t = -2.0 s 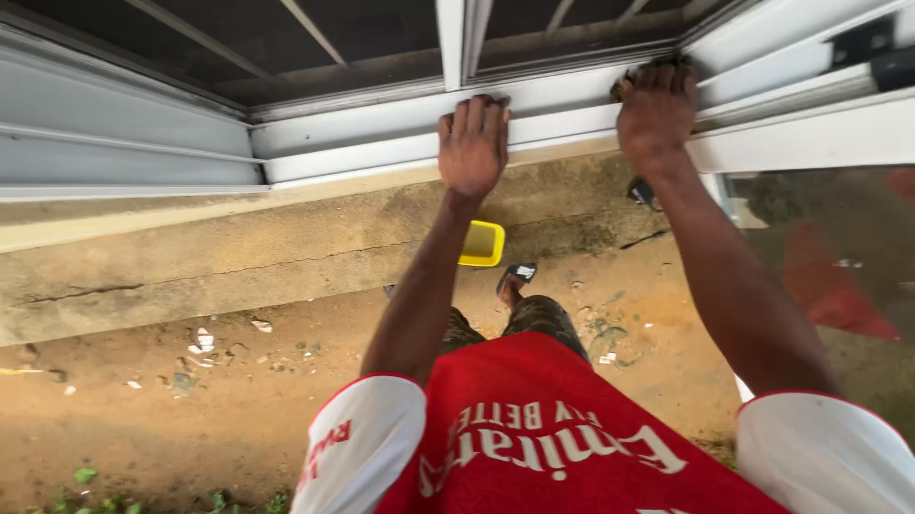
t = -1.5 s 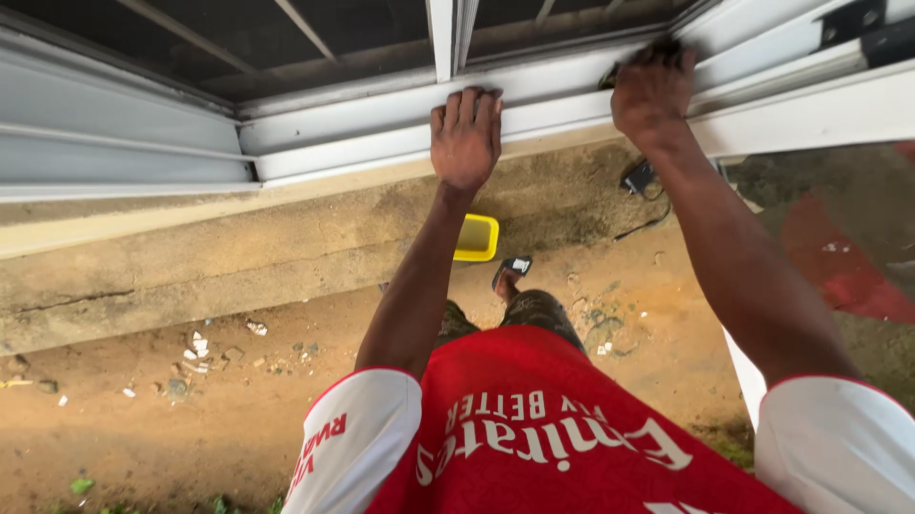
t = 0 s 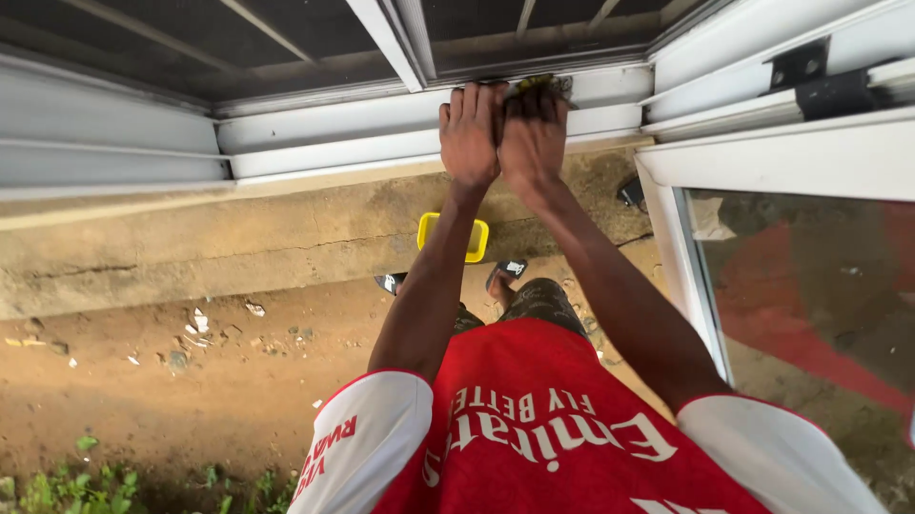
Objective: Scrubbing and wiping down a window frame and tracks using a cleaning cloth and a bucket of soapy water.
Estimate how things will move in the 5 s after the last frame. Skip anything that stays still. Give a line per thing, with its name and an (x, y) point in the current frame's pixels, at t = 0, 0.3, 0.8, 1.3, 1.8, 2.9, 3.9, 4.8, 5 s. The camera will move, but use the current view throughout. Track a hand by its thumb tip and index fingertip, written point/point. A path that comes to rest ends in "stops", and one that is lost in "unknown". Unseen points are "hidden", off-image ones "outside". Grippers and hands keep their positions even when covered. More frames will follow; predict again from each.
yellow and green patterned cleaning cloth: (538, 87) (556, 84) (522, 102) (577, 102) (540, 102) (400, 129) (389, 123) (333, 65) (341, 65)
left hand: (497, 107)/(497, 81) (491, 97)/(492, 83) (491, 117)/(493, 102) (514, 121)/(516, 103) (425, 150)/(434, 128) (397, 134)/(389, 118) (372, 127)/(366, 109) (302, 75)/(290, 42) (309, 77)/(303, 47)
right hand: (523, 127)/(529, 102) (569, 132)/(549, 91) (497, 143)/(493, 124) (566, 124)/(565, 115) (543, 127)/(536, 110) (424, 146)/(398, 119) (398, 130)/(408, 114) (350, 73)/(367, 68) (357, 69)/(375, 66)

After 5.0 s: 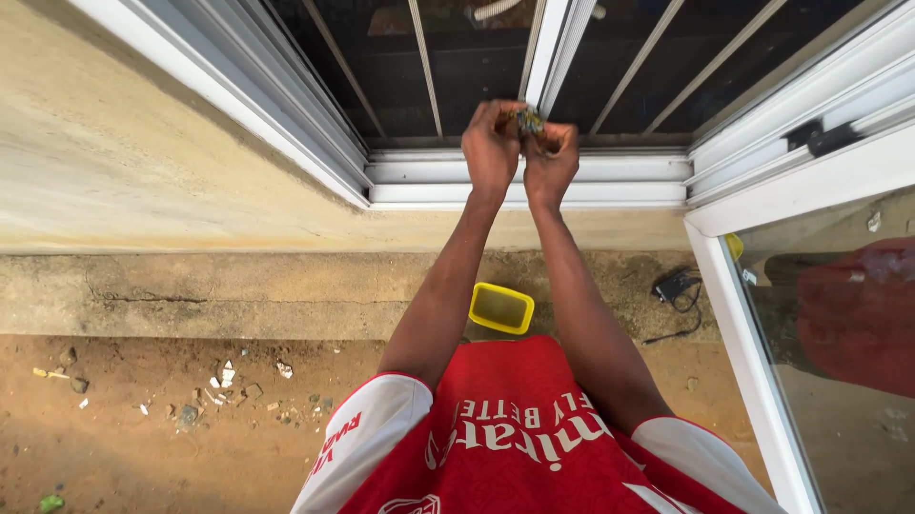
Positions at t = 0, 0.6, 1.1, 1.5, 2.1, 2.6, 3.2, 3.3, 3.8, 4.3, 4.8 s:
yellow and green patterned cleaning cloth: (528, 123) (525, 126) (548, 65) (550, 26) (555, 11) (554, 45) outside outside (548, 5) outside outside
left hand: (511, 124)/(521, 104) (509, 131)/(520, 111) (536, 67)/(546, 37) (532, 38)/(541, 5) (542, 21)/outside (528, 39)/(539, 20) outside outside (516, 88)/(514, 46) (518, 203)/(518, 189) (516, 195)/(507, 156)
right hand: (527, 132)/(541, 130) (525, 137)/(536, 137) (543, 74)/(558, 84) (541, 45)/(566, 41) (547, 26)/(572, 6) (549, 55)/(566, 10) (524, 27)/outside outside (546, 30)/outside outside outside

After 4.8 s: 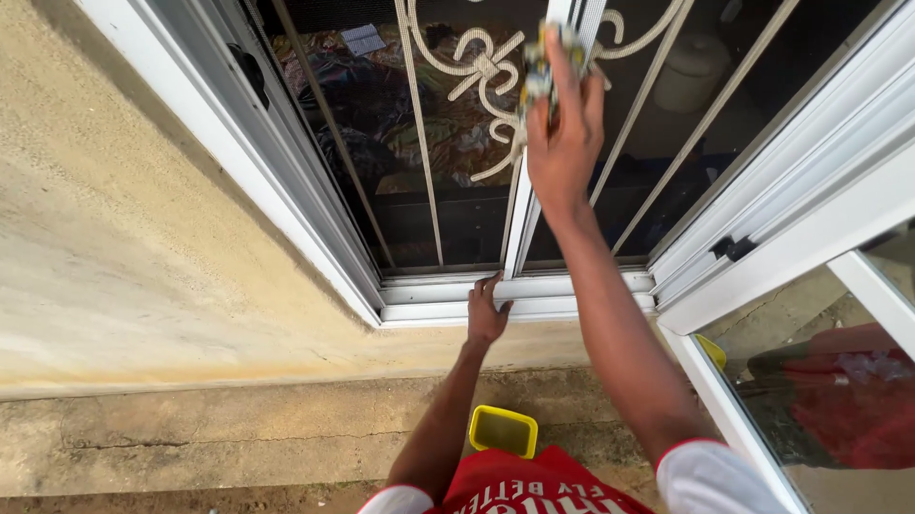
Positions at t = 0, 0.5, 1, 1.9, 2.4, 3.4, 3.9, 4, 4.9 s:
yellow and green patterned cleaning cloth: (546, 69) (558, 26) outside outside outside (538, 77) (532, 141) (536, 148) (526, 285)
left hand: (511, 303)/(500, 271) (530, 215)/(514, 166) (533, 134)/(532, 92) (529, 114)/(518, 92) (521, 119)/(515, 96) (519, 129)/(513, 109) (503, 172)/(509, 140) (505, 181)/(508, 148) (521, 308)/(522, 285)
right hand: (542, 98)/(557, 45) (554, 64)/(574, 1) outside outside outside unknown

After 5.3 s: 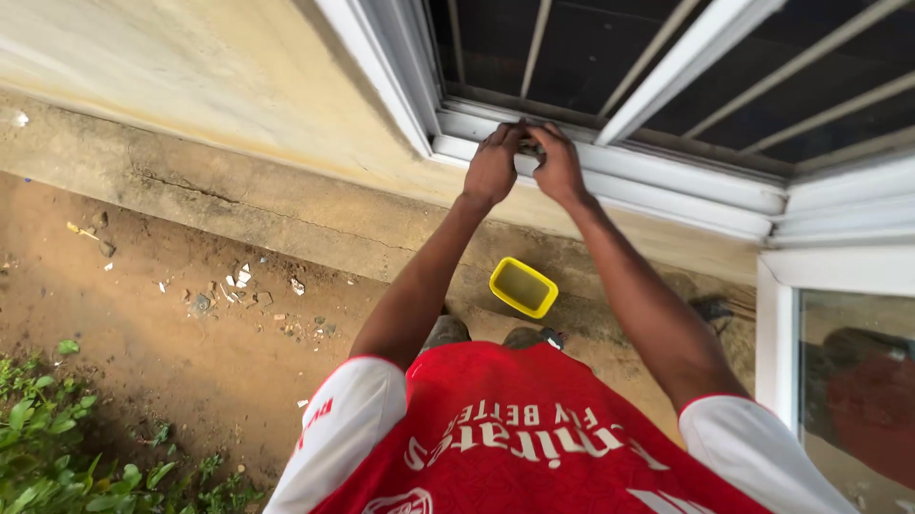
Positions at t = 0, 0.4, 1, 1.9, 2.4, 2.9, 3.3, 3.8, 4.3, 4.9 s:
yellow and green patterned cleaning cloth: (528, 143) (465, 131) (529, 130) (514, 139) (515, 142) (525, 131) (525, 138) (522, 138) (512, 129) (505, 131)
left hand: (505, 157)/(517, 120) (483, 155)/(476, 125) (546, 170)/(568, 135) (470, 129)/(468, 133) (471, 125)/(469, 129) (486, 182)/(491, 180) (464, 224)/(463, 225) (506, 174)/(512, 155) (509, 153)/(507, 128) (510, 147)/(507, 137)
right hand: (540, 157)/(522, 132) (493, 155)/(482, 137) (567, 167)/(566, 157) (539, 153)/(533, 130) (533, 164)/(531, 134) (536, 169)/(538, 145) (538, 169)/(538, 152) (536, 164)/(536, 139) (529, 163)/(514, 145) (518, 171)/(514, 147)

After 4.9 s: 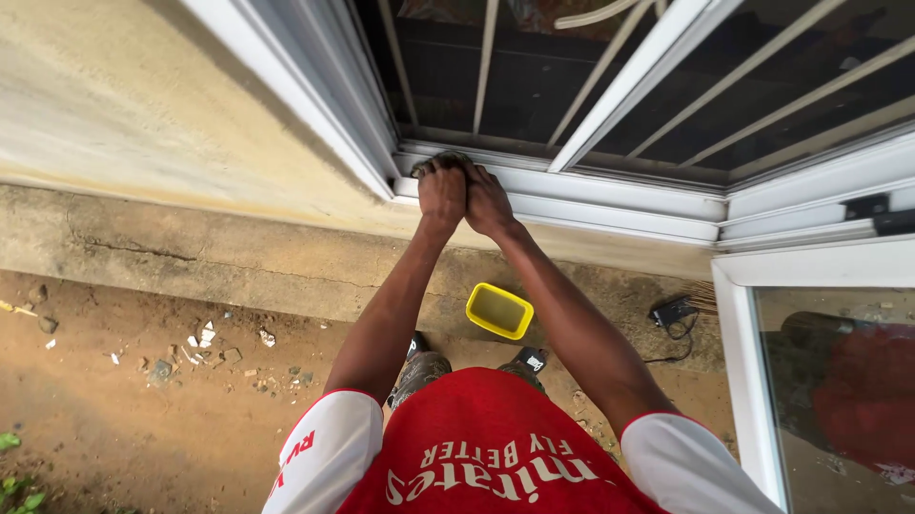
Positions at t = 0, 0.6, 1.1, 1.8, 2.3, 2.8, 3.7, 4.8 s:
yellow and green patterned cleaning cloth: (448, 161) (519, 185) (492, 184) (451, 170) (552, 181) (551, 187) (618, 196) (684, 208)
left hand: (455, 177)/(450, 167) (528, 200)/(525, 193) (474, 192)/(483, 185) (446, 179)/(445, 172) (539, 199)/(545, 189) (529, 201)/(538, 192) (610, 225)/(613, 214) (659, 226)/(672, 213)
right hand: (466, 199)/(459, 176) (534, 211)/(531, 186) (496, 203)/(497, 197) (456, 189)/(452, 184) (560, 199)/(552, 197) (557, 197)/(556, 198) (626, 223)/(621, 209) (673, 228)/(677, 220)

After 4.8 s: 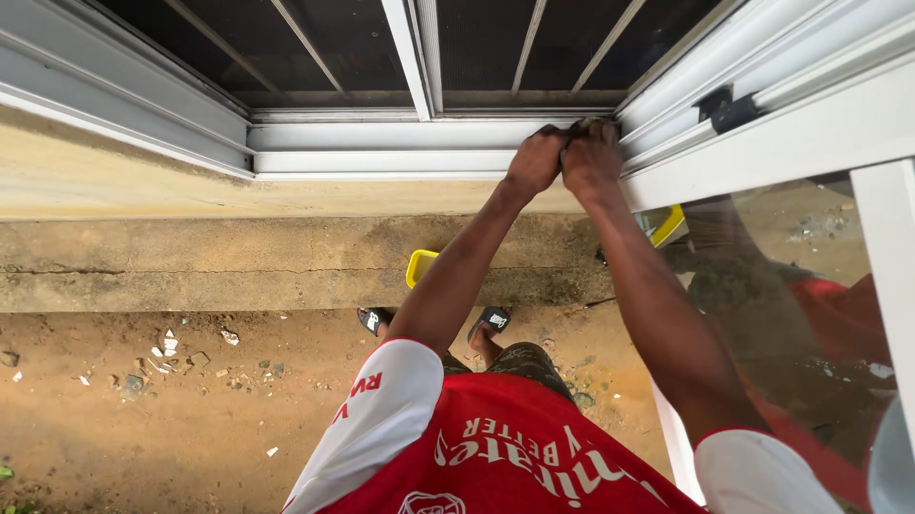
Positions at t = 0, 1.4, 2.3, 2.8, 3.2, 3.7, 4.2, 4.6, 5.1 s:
yellow and green patterned cleaning cloth: (579, 131) (303, 133) (393, 126) (462, 119) (479, 134) (458, 160) (352, 167) (288, 165) (354, 165)
left hand: (555, 156)/(568, 139) (306, 167)/(295, 135) (401, 152)/(403, 142) (457, 141)/(471, 103) (457, 142)/(450, 107) (443, 178)/(452, 153) (339, 188)/(346, 166) (288, 198)/(288, 172) (345, 188)/(351, 168)
right hand: (573, 155)/(579, 145) (328, 161)/(307, 149) (424, 148)/(397, 129) (485, 133)/(483, 124) (503, 119)/(507, 101) (466, 183)/(465, 158) (375, 188)/(373, 186) (315, 191)/(310, 188) (371, 182)/(366, 176)

